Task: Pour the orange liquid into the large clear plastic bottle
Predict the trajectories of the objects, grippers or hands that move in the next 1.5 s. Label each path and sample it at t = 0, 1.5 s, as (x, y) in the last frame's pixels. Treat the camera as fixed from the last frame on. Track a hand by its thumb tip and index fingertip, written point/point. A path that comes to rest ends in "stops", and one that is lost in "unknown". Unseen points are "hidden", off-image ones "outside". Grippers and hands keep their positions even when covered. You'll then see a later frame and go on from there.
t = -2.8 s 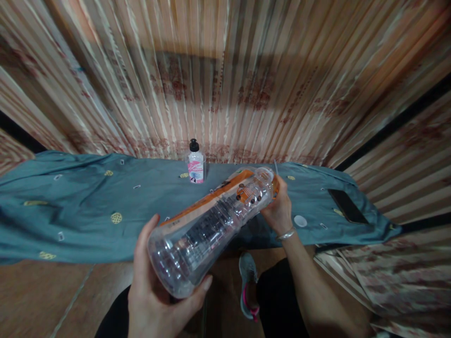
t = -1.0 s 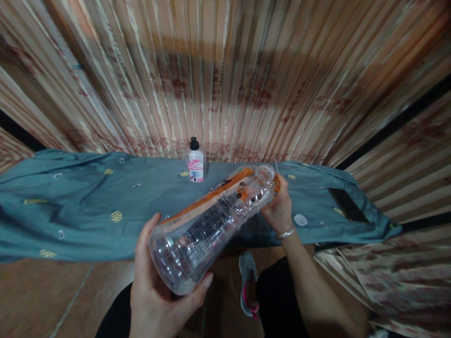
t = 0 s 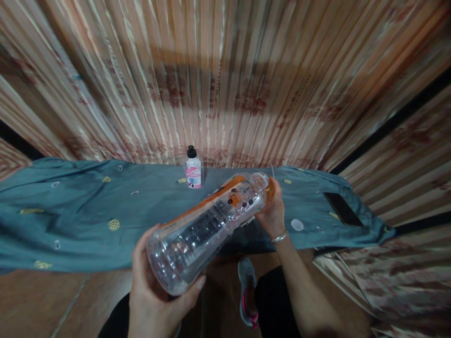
large clear plastic bottle with orange label: (205, 231) (213, 199)
left hand: (199, 262)/(161, 228) (202, 227)/(172, 194)

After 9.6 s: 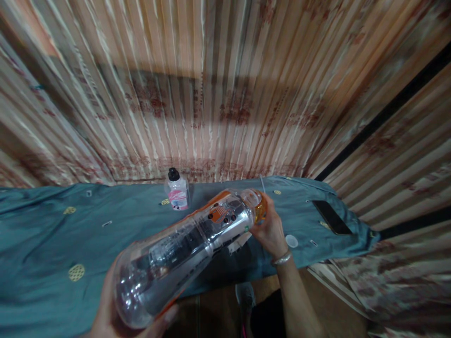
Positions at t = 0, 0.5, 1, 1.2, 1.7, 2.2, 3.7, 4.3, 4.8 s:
large clear plastic bottle with orange label: hidden hidden (187, 254) (186, 254) (185, 256) (185, 256) (182, 254) (181, 257) (177, 261)

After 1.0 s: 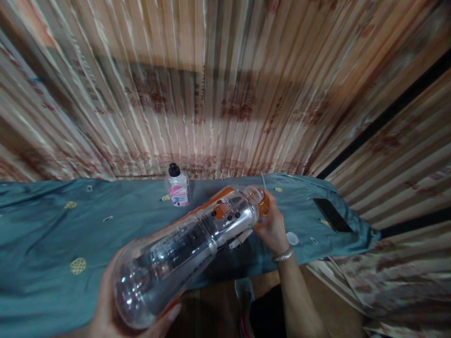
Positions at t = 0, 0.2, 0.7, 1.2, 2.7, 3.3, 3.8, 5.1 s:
large clear plastic bottle with orange label: (187, 250) (187, 251) (186, 252) (186, 252) (183, 251) (181, 253) (178, 257) (179, 260)
left hand: (179, 291)/(133, 248) (177, 294)/(133, 249) (174, 288)/(132, 247) (176, 289)/(127, 240) (171, 288)/(123, 241) (169, 290)/(122, 244) (160, 297)/(115, 249) (163, 301)/(114, 251)

